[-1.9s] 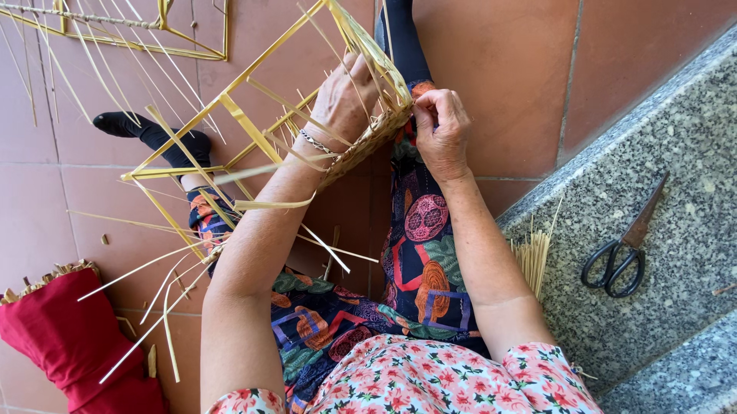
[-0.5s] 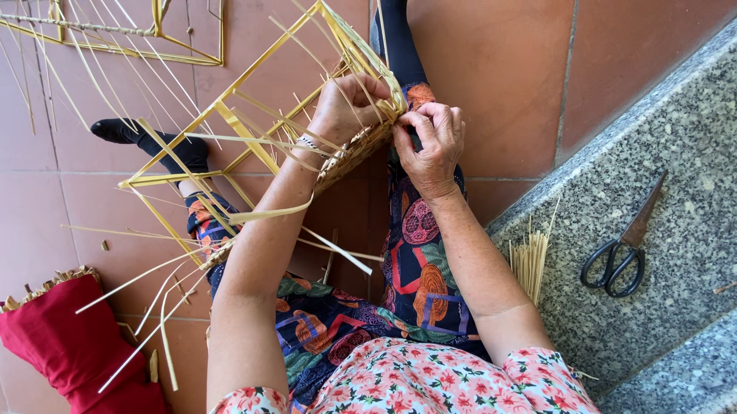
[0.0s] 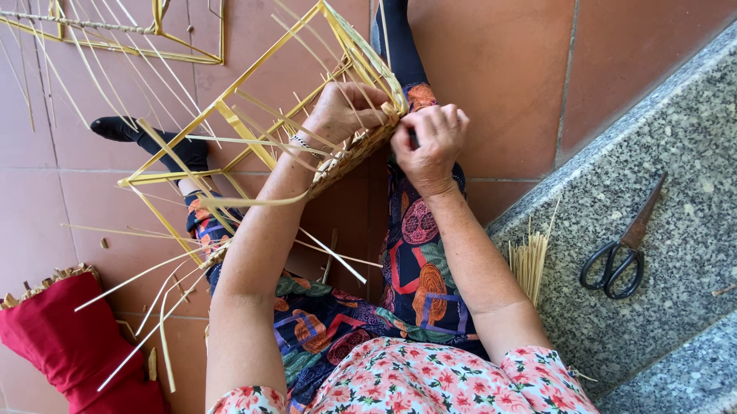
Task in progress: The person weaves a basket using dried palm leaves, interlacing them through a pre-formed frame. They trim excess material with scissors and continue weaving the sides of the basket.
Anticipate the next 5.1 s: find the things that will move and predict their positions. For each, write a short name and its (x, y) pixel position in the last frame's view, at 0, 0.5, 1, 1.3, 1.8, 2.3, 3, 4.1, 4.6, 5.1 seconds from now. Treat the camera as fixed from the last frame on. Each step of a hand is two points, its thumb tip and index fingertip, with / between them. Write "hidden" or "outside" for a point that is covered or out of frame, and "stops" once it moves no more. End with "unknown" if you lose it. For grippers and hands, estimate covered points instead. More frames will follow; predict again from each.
yellow-framed woven basket: (279, 138) (274, 131) (268, 134) (271, 138) (272, 138) (274, 138) (274, 135) (238, 186) stops
black-handled scissors: (625, 246) (625, 246) (625, 246) (625, 246) (625, 246) (625, 246) (625, 246) (625, 246) (625, 246) (583, 199)
left hand: (388, 113)/(389, 105) (385, 113)/(389, 109) (383, 106)/(365, 78) (380, 108)/(379, 101) (380, 107)/(375, 103) (386, 109)/(380, 101) (383, 114)/(384, 113) (245, 187)/(251, 177) (258, 235)/(259, 223) (237, 223)/(236, 217)
right hand: (406, 124)/(409, 126) (447, 119)/(443, 116) (402, 114)/(411, 110) (397, 100)/(403, 101) (405, 93)/(413, 94) (394, 120)/(409, 119) (391, 122)/(400, 117) (456, 123)/(454, 115) (548, 262)/(565, 258) (574, 214)/(595, 203)

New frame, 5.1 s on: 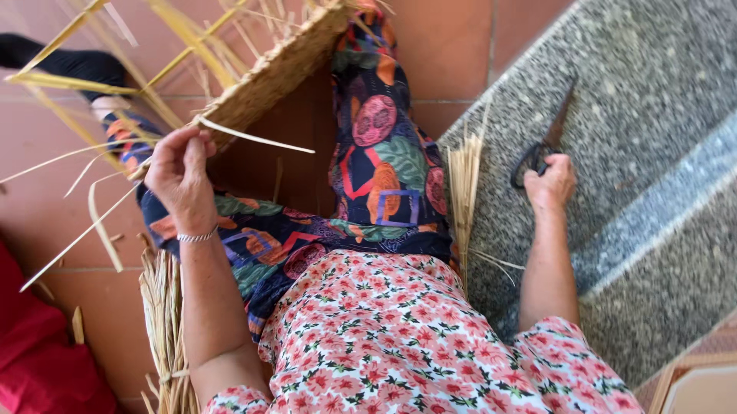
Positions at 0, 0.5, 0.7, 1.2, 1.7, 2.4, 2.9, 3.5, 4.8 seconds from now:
yellow-framed woven basket: (201, 63) (201, 63) (187, 81) (216, 80) (242, 86) (223, 94) (223, 94) (223, 94) (215, 107)
black-handled scissors: (546, 144) (528, 146) (423, 151) (383, 99) (366, 68) (389, 91) (515, 191) (484, 191) (484, 191)
left hand: (195, 137)/(194, 129) (263, 80)/(264, 69) (287, 118)/(290, 111) (308, 73)/(307, 77) (336, 75)/(332, 75) (243, 75)/(247, 66) (243, 216)/(228, 202) (268, 191)/(268, 161) (197, 270)/(193, 263)
right hand: (532, 165)/(552, 154) (521, 165)/(554, 133) (447, 194)/(450, 136) (423, 148)/(414, 95) (414, 122)/(393, 66) (437, 136)/(419, 79) (505, 197)/(532, 183) (359, 147)/(345, 128) (265, 86)/(251, 56)

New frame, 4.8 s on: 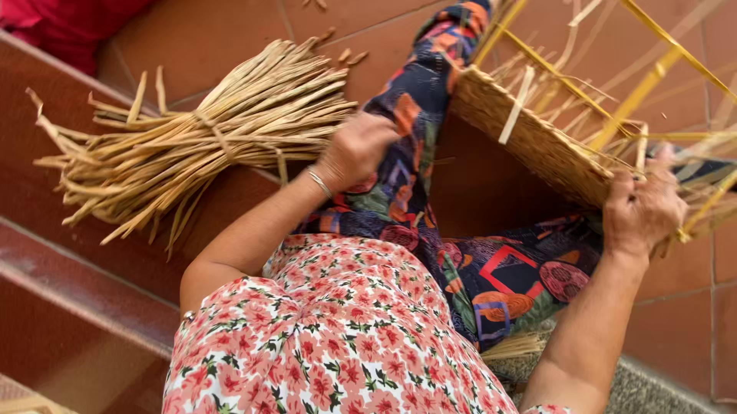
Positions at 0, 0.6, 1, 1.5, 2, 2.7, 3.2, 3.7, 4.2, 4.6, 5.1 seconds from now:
yellow-framed woven basket: (587, 121) (522, 79) (522, 79) (522, 79) (522, 79) (645, 150) (658, 154) (647, 155) (644, 154) (653, 157) (670, 162)
dried palm leaf strip: hidden hidden hidden (373, 112) (555, 226) (479, 195) (507, 210) (477, 177) (524, 136) (521, 132) (511, 148)
left hand: (379, 144)/(388, 139) (283, 91)/(286, 87) (307, 94)/(309, 98) (332, 154)/(324, 119) (382, 148)/(381, 134) (516, 74)/(525, 74) (509, 64)/(516, 59) (512, 75)/(511, 80) (451, 36)/(451, 35) (508, 108)/(512, 91) (509, 110)/(526, 91)
right hand: (621, 169)/(656, 149) (460, 182)/(460, 178) (383, 159)/(383, 153) (414, 99)/(409, 89) outside/(702, 213) (531, 90)/(530, 87) (535, 129)/(572, 97) (508, 113)/(527, 83) (530, 148)/(538, 137) (518, 145)/(536, 130) (528, 132)/(537, 121)

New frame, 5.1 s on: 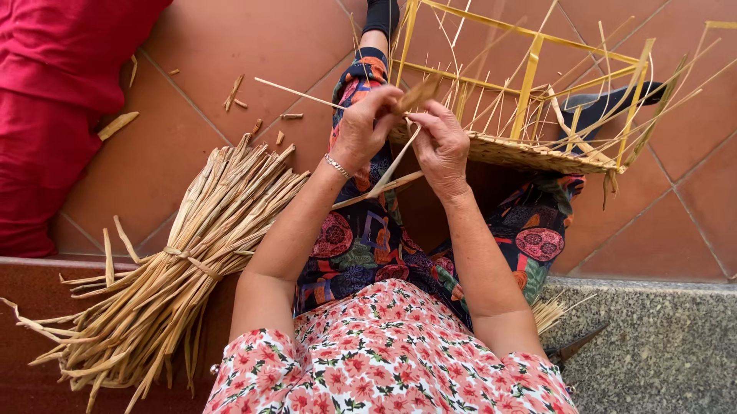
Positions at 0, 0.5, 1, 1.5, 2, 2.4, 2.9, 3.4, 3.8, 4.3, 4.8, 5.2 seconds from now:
yellow-framed woven basket: (516, 101) (518, 103) (523, 102) (527, 101) (531, 102) (539, 104) (530, 108) (522, 109) (521, 108) (529, 108) (527, 111) (520, 109)
dried palm leaf strip: (409, 144) (419, 151) (420, 143) (417, 151) (417, 158) (417, 158) (445, 129) (470, 139) (471, 136) (456, 142) (456, 157) (455, 153)
left hand: (392, 116)/(395, 97) (416, 122)/(415, 114) (415, 101)/(407, 90) (422, 116)/(431, 109) (426, 125)/(423, 121) (427, 116)/(435, 107) (420, 117)/(417, 118) (414, 126)/(434, 111) (429, 143)/(422, 131) (423, 133)/(423, 129) (430, 108)/(422, 104) (431, 120)/(438, 113)
right hand: (414, 126)/(414, 115) (433, 115)/(441, 114) (434, 136)/(439, 138) (426, 150)/(425, 145) (430, 126)/(428, 128) (427, 143)/(419, 140) (455, 123)/(458, 118) (484, 141)/(490, 137) (485, 131)/(487, 134) (447, 133)/(474, 134) (465, 155)/(484, 164) (451, 167)/(468, 157)

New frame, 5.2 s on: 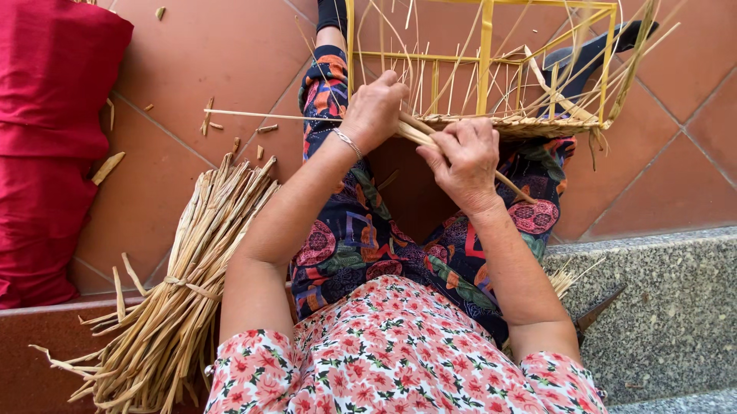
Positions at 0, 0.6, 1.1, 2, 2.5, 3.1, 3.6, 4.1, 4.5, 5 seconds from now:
dried palm leaf strip: (424, 136) (422, 136) (414, 116) (453, 125) (463, 121) (432, 132) (438, 142) (446, 131) (445, 128) (425, 150)
left hand: (398, 107)/(403, 99) (405, 129)/(406, 110) (397, 124)/(398, 119) (412, 116)/(431, 102) (419, 121)/(422, 104) (421, 99)/(413, 92) (414, 133)/(430, 114) (427, 121)/(431, 113) (433, 123)/(437, 112) (434, 110)/(432, 102)
right hand: (419, 150)/(433, 138) (426, 126)/(442, 122) (413, 105)/(436, 106) (466, 130)/(472, 121) (472, 121)/(484, 124) (446, 123)/(453, 132) (456, 116)/(457, 128) (459, 118)/(462, 122) (447, 112)/(452, 105) (425, 155)/(438, 147)

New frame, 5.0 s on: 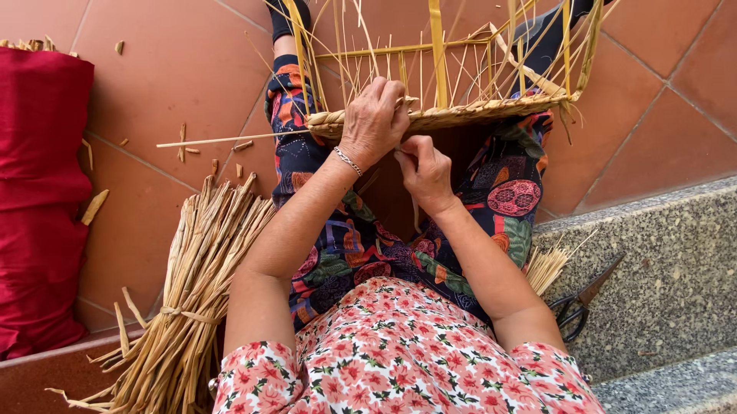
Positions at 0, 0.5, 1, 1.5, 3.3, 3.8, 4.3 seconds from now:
yellow-framed woven basket: (440, 69) (440, 68) (435, 68) (425, 75) (433, 75) (452, 58) (445, 58)
dried palm leaf strip: (401, 144) (415, 151) (407, 144) (411, 159) (419, 159) stops
dried palm leaf strip: hidden hidden hidden hidden hidden (529, 135) (516, 159)
left hand: (400, 104)/(397, 96) (394, 125)/(388, 121) (392, 90)/(398, 88) (330, 85)/(318, 43) (386, 111)/(384, 82) (398, 120)/(398, 117) (399, 92)/(394, 79)
right hand: (397, 150)/(408, 141) (406, 105)/(420, 106) (402, 114)/(417, 123) (401, 120)/(388, 105) unknown

